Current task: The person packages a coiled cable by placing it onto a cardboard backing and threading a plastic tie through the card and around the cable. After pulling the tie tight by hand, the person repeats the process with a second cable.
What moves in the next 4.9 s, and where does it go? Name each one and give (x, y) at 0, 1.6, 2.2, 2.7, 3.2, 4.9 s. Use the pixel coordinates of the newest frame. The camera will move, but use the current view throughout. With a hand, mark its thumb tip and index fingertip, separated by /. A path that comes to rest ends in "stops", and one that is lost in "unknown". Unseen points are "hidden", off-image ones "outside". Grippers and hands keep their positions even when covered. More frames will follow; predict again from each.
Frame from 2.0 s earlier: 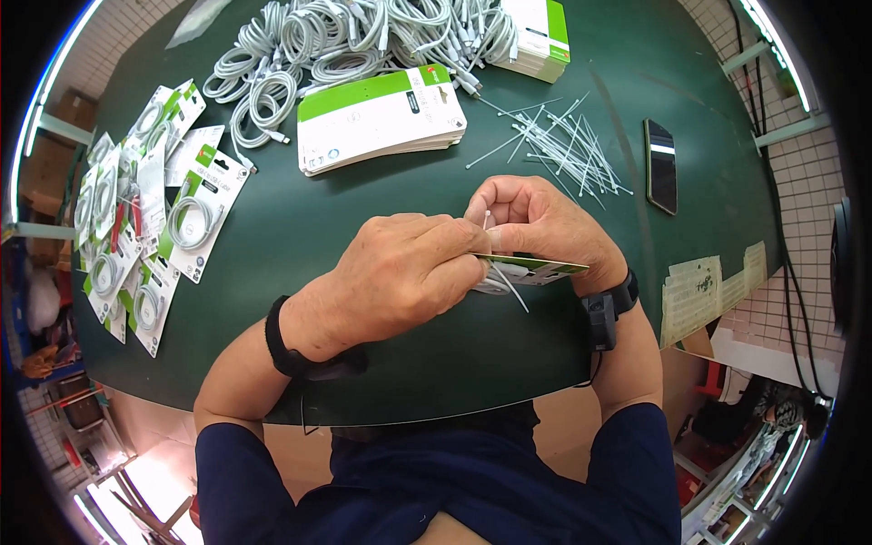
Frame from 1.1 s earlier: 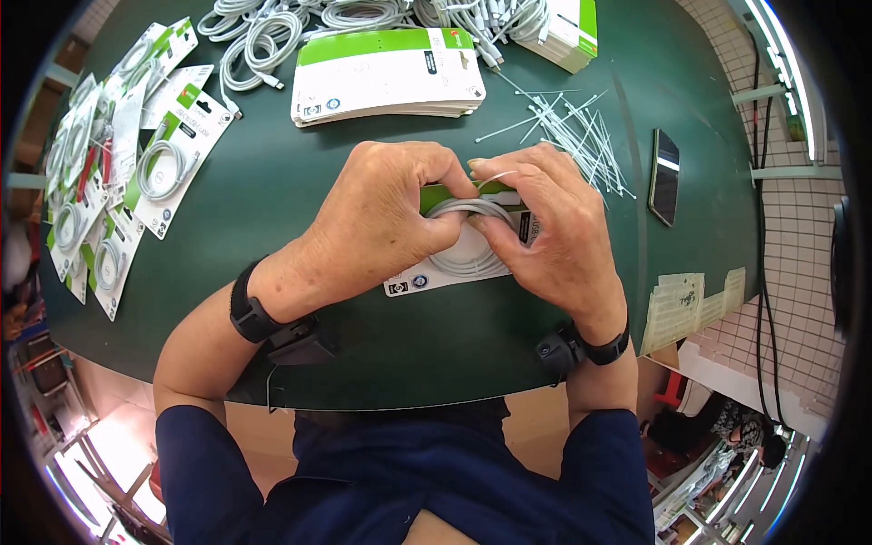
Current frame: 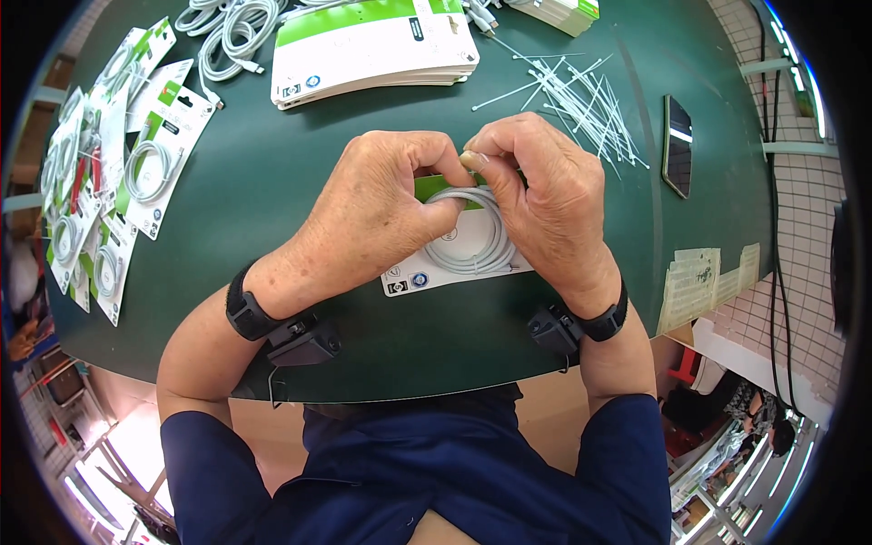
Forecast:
green and white backing card: (470, 240) (481, 247) (484, 244) (479, 234) (476, 219) hidden
white plastic zip tie: (474, 161) (485, 155) (484, 153) (481, 180) (489, 190) (502, 180)
left hand: (445, 201)/(453, 188) (461, 216)/(469, 203) (463, 213)/(472, 201) (453, 195)/(471, 172) (447, 187)/(469, 169) unknown
right hand: (478, 154)/(489, 149) (475, 136)/(496, 133) (476, 138)/(496, 123) (492, 187)/(474, 168) (501, 229)/(484, 216) (491, 207)/(512, 214)

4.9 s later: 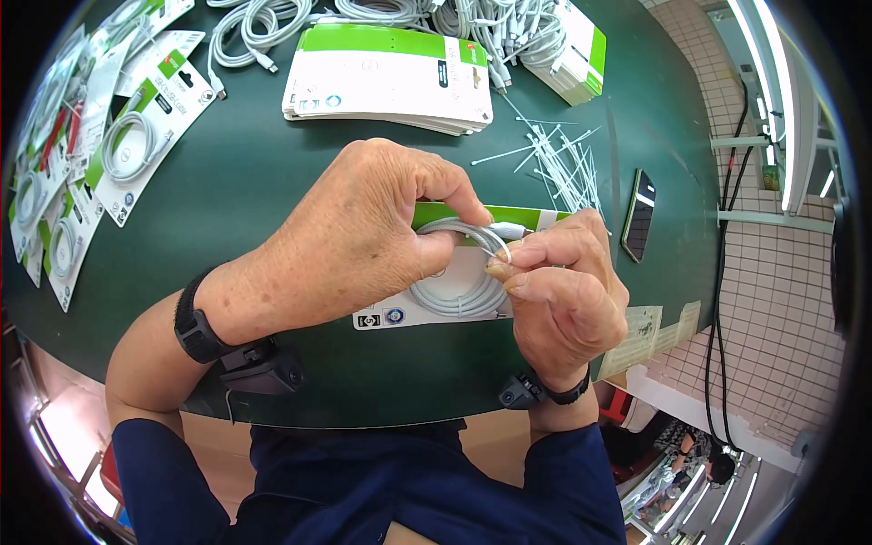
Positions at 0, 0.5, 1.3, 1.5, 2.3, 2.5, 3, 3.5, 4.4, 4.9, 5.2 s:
green and white backing card: hidden (462, 270) (462, 268) (462, 266) (454, 275) (455, 282) (496, 253) (517, 293) (505, 297) (510, 309) (532, 281)
coiled white cable: hidden (455, 270) (455, 269) (455, 268) (451, 269) (452, 275) (470, 256) (489, 295) (476, 297) (497, 312) (516, 284)
white plastic zip tie: (503, 245) (500, 242) (500, 240) (501, 239) (487, 243) (484, 247) (479, 222) (480, 248) (478, 242) (484, 229) (487, 223)
right hand: (485, 266)/(511, 280) (479, 259)/(508, 276) (478, 252)/(505, 264) (479, 249)/(507, 258) (470, 263)/(481, 267) (479, 272)/(482, 273) (572, 176)/(559, 172) (480, 233)/(465, 247) (492, 199)/(489, 217) (462, 230)/(469, 239) (503, 201)/(501, 213)

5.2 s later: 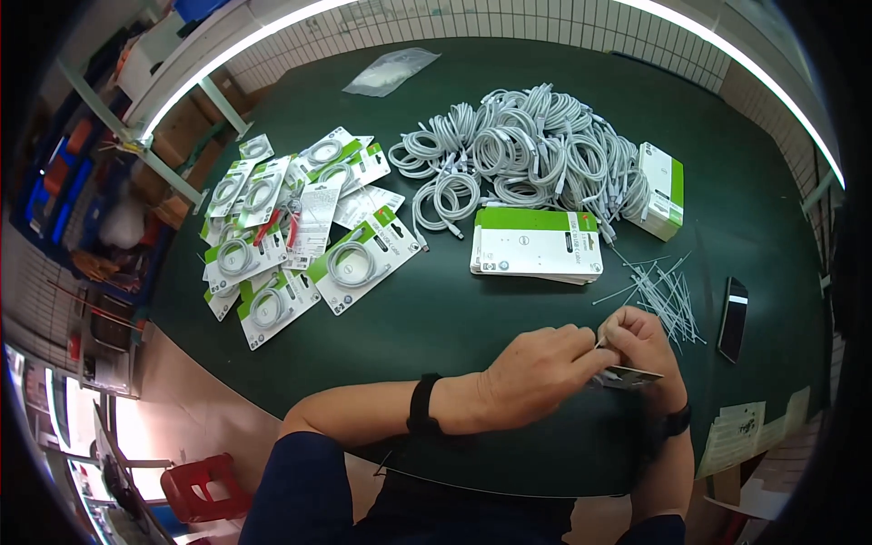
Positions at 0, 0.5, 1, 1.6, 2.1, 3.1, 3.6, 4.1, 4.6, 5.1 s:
green and white backing card: (620, 375) (590, 302) (600, 303) (605, 302) (608, 304) (618, 298) (615, 300) (635, 291) (603, 257) (591, 257)
coiled white cable: (609, 377) (572, 321) (588, 317) (599, 325) (605, 320) (613, 315) (608, 321) (627, 309) (587, 277) (573, 267)
left hand: (576, 374)/(596, 358) (567, 309)/(570, 285) (584, 303)/(587, 263) (611, 310)/(620, 289) (606, 296)/(607, 261) (602, 308)/(607, 279) (603, 307)/(606, 283) (609, 309)/(620, 278) (579, 256)/(582, 235) (572, 252)/(586, 229)
right hand: (609, 327)/(608, 336) (600, 327)/(589, 299) (616, 312)/(596, 289) (638, 306)/(613, 275) (625, 308)/(637, 276) (629, 303)/(639, 277) (626, 304)/(633, 288) (649, 300)/(659, 282) (604, 273)/(616, 258) (628, 272)/(669, 245)

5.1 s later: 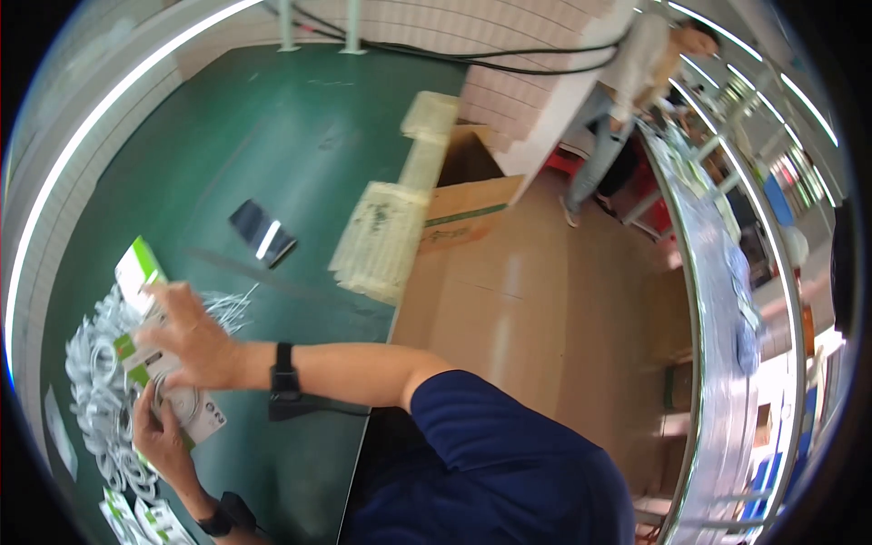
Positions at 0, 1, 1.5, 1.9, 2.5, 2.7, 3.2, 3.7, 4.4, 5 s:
green and white backing card: (170, 384) (192, 386) (188, 386) (193, 375) (165, 373) (166, 375) (177, 375) (185, 374) (189, 379) (191, 383)
coiled white cable: (174, 403) (201, 400) (183, 407) (181, 401) (176, 391) (179, 390) (187, 388) (195, 390) (205, 396) (205, 396)
left hand: (162, 403)/(150, 383) (196, 400)/(167, 378) (188, 412)/(160, 388) (204, 391)/(168, 365) (168, 396)/(140, 373) (169, 395)/(143, 374) (172, 388)/(155, 369) (182, 387)/(165, 369) (193, 382)/(176, 367) (197, 383)/(186, 373)
right hand: (167, 378)/(146, 342) (200, 385)/(185, 386) (197, 410)/(179, 407) (206, 388)/(195, 394) (189, 368)/(172, 319) (183, 373)/(175, 346) (187, 348)/(185, 363) (190, 359)/(187, 363) (194, 372)/(183, 361) (192, 374)/(186, 367)

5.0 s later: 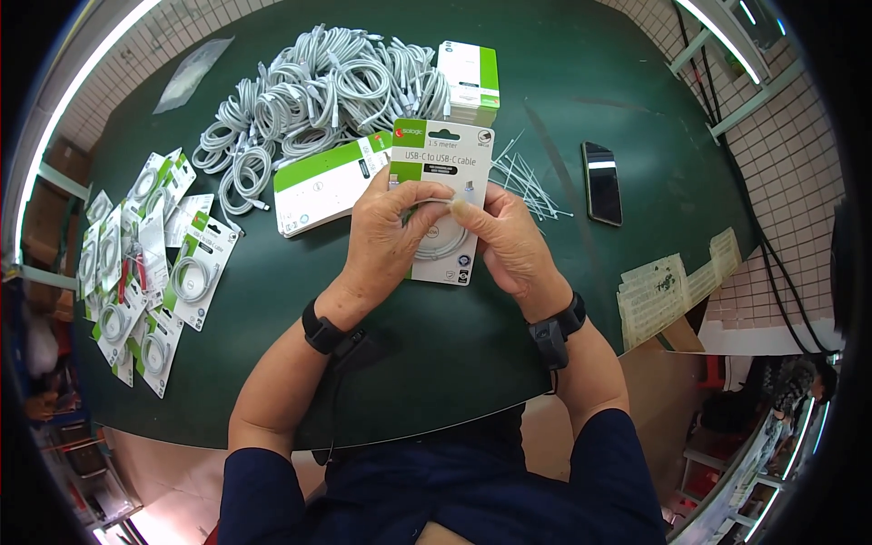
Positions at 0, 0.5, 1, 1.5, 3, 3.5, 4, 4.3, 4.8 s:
green and white backing card: (437, 204) (441, 206) (437, 207) (443, 208) (428, 200) (435, 199) (455, 197) (457, 197) (472, 192)
coiled white cable: (436, 229) (439, 230) (436, 228) (440, 231) (432, 221) (436, 223) (451, 218) (453, 218) (468, 212)
left hand: (443, 211)/(447, 193) (442, 205)/(440, 191) (439, 205)/(435, 191) (446, 206)/(444, 193) (432, 199)/(430, 180) (434, 198)/(433, 178) (440, 200)/(435, 180) (444, 195)/(434, 182) (449, 203)/(445, 188)
right hand: (456, 203)/(444, 186) (468, 192)/(447, 187) (470, 202)/(450, 195) (471, 214)/(458, 183) (458, 212)/(455, 185) (451, 204)/(452, 181) (471, 195)/(477, 176) (466, 193)/(474, 175) (481, 188)/(489, 175)

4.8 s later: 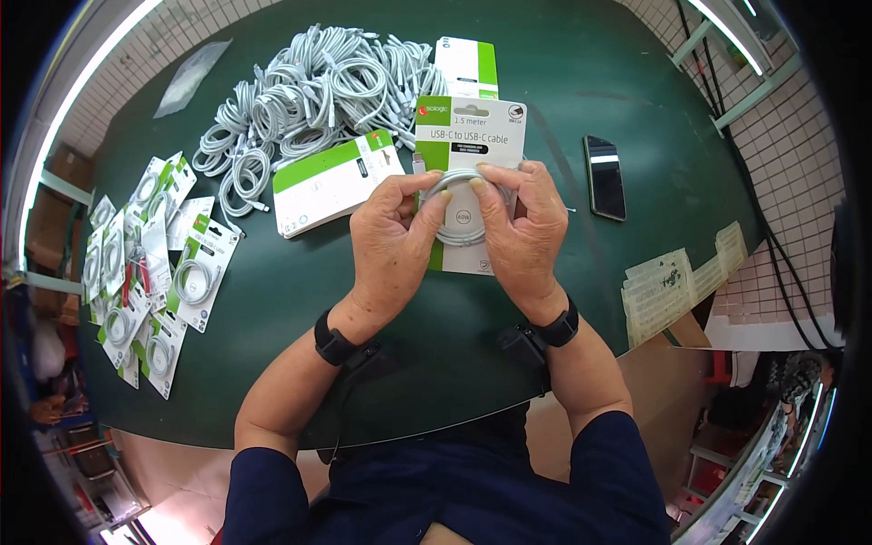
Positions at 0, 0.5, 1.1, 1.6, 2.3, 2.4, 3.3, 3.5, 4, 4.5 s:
green and white backing card: (467, 188) (468, 191) (476, 188) (476, 192) (475, 192) (475, 191) (465, 198) (462, 223) (438, 194) (434, 204)
coiled white cable: (463, 208) (461, 211) (472, 212) (468, 214) (462, 214) (462, 214) (450, 211) (444, 231) (454, 207) (437, 203)
left hand: (444, 199)/(440, 184) (445, 197)/(441, 181) (435, 200)/(436, 172) (449, 205)/(432, 169) (444, 202)/(432, 189) (443, 199)/(432, 188) (428, 197)/(427, 173) (431, 218)/(432, 188) (424, 181)/(379, 109) (424, 191)/(412, 166)
right hand: (476, 183)/(484, 170) (471, 183)/(482, 172) (484, 180)/(537, 124) (470, 189)/(477, 173) (469, 191)/(480, 172) (467, 191)/(478, 172) (548, 146)/(551, 125) (517, 166)/(529, 131) (470, 219)/(477, 190) (455, 211)/(462, 184)

